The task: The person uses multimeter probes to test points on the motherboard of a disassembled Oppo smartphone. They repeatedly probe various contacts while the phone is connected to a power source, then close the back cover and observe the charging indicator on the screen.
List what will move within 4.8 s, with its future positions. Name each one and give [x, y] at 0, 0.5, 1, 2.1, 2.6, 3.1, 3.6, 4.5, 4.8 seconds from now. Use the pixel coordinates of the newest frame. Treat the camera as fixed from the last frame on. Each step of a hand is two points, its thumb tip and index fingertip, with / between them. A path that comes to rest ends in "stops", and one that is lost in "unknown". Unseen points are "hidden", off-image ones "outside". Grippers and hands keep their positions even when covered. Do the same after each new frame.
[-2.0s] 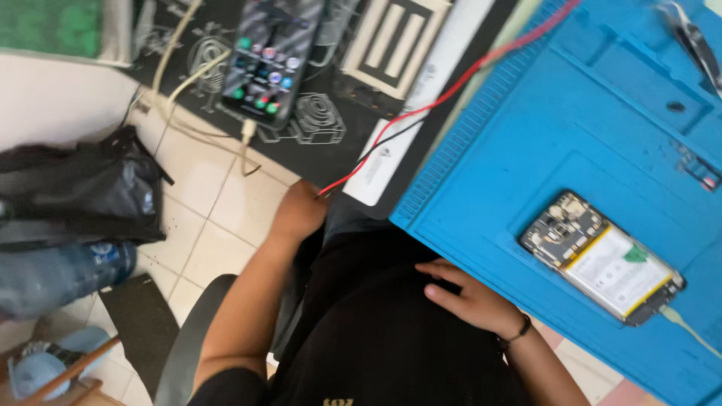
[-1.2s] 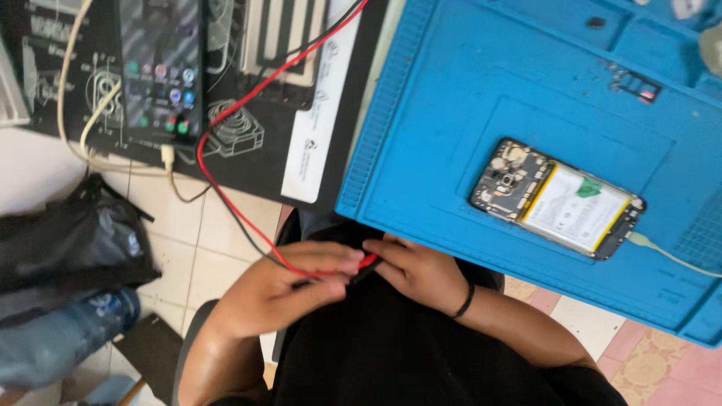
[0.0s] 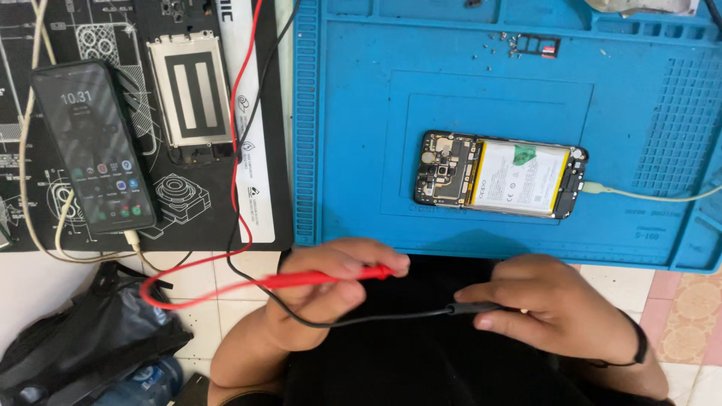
red multimeter probe: [327, 276] [331, 326] [366, 335] [340, 222] [336, 215] [337, 213] [349, 212] [367, 213] [366, 213]
black multimeter probe: [485, 307] [435, 336] [437, 316] [526, 200] [561, 138] [563, 134] [561, 117] stops
opened Oppo smartphone: [500, 175] [500, 175] [500, 175] [500, 174] [528, 109] [530, 108] [528, 98] stops
left hand: [355, 290]/[353, 268] [390, 338]/[418, 308] [270, 400]/[380, 386] [364, 220]/[373, 205] [353, 208]/[361, 201] [354, 206]/[363, 198] [383, 201]/[378, 192] [399, 205]/[393, 193] [400, 204]/[392, 192]
right hand: [476, 327]/[462, 301] [440, 330]/[433, 304] [414, 310]/[417, 276] [501, 213]/[530, 172] [571, 110]/[579, 95] [573, 108]/[582, 94] [583, 86]/[580, 80] [583, 86]/[586, 77] [580, 85]/[587, 79]

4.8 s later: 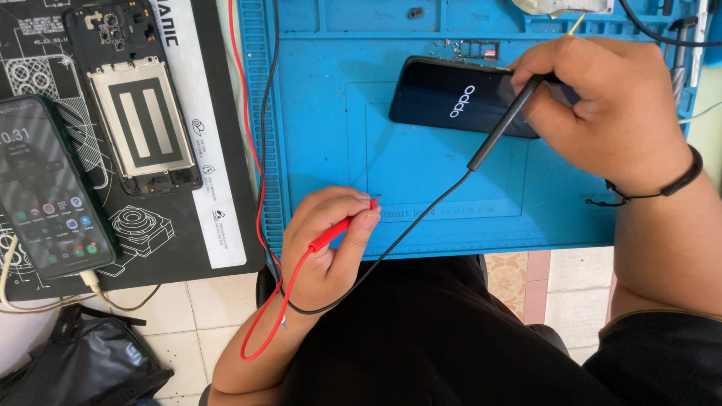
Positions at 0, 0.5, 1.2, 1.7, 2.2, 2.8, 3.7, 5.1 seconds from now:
red multimeter probe: [341, 227] [342, 226] [332, 224] [333, 223] [307, 226] [345, 221] [357, 228] [366, 219]
black multimeter probe: [513, 113] [516, 113] [512, 115] [518, 126] [489, 221] [541, 260] [483, 248] [474, 239]
opened Oppo smartphone: [483, 99] [485, 99] [479, 101] [481, 104] [460, 164] [453, 155] stops
left hand: [373, 214]/[364, 203] [373, 214]/[366, 204] [362, 210]/[356, 199] [361, 209]/[355, 199] [322, 218]/[319, 203] [392, 208]/[364, 203] [399, 209]/[378, 206] [402, 205]/[382, 199]
right hand: [522, 84]/[527, 78] [533, 86]/[535, 82] [524, 87]/[525, 83] [522, 92]/[530, 94] [472, 207]/[482, 204] [511, 237]/[509, 174] [433, 216]/[450, 205] [431, 206]/[446, 199]

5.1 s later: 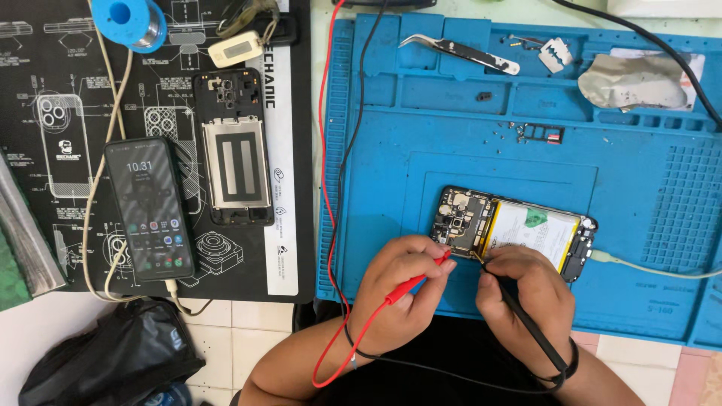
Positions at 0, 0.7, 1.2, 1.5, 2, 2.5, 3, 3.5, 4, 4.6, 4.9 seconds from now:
red multimeter probe: [416, 279] [414, 283] [401, 290] [409, 294] [374, 242] [386, 229] [388, 231] [394, 229] stops
black multimeter probe: [523, 316] [533, 326] [553, 344] [635, 331] [375, 44] outside outside outside outside outside outside
left hand: [453, 270]/[435, 265] [451, 273]/[434, 269] [444, 275]/[421, 274] [454, 279]/[428, 279] [418, 231]/[393, 227] [424, 221]/[401, 216] [429, 222]/[403, 217] [431, 221]/[409, 217] [436, 221]/[413, 217] stops
right hand: [482, 271]/[498, 269] [489, 277]/[503, 273] [506, 294]/[524, 282] [580, 244]/[589, 227] outside outside outside outside outside outside outside

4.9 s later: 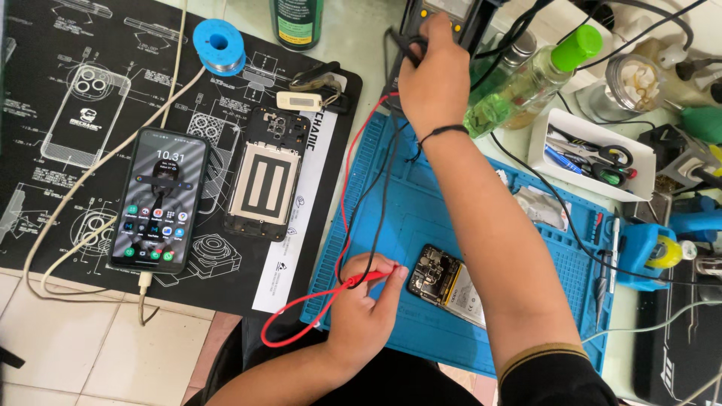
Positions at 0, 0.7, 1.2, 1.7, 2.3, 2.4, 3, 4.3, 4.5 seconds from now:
red multimeter probe: [370, 276] [371, 275] [373, 277] [366, 294] [373, 300] [372, 302] [373, 309] stops
black multimeter probe: [407, 50] [400, 66] [448, 193] [509, 353] [482, 366] [483, 367] [482, 370] [467, 368] [470, 367]
left hand: [403, 274]/[389, 267] [403, 274]/[389, 266] [403, 274]/[391, 269] [402, 294]/[389, 287] [405, 300]/[393, 290] [404, 302]/[391, 292] [404, 308]/[392, 300] stops
right hand: [417, 46]/[426, 24] [401, 55]/[424, 6] [442, 89]/[442, 70] [470, 324]/[473, 306] [445, 325]/[458, 321] [447, 325]/[458, 322] [444, 326]/[457, 325] [431, 325]/[445, 323] [432, 324]/[446, 322]

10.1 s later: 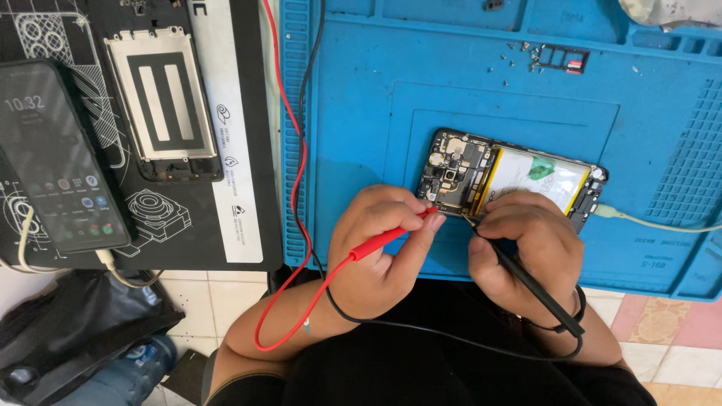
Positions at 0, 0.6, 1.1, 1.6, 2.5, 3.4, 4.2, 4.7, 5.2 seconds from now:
black multimeter probe: [529, 282] [524, 273] [540, 273] [535, 273] [525, 264] [517, 253] [532, 247] [525, 235] [520, 229]
right hand: [472, 232]/[490, 229] [471, 227]/[490, 221] [488, 218]/[510, 213] [485, 217]/[508, 214] [478, 213]/[505, 208] [475, 206]/[494, 199] [491, 208]/[509, 200] [483, 205]/[499, 189] [482, 197]/[498, 181]

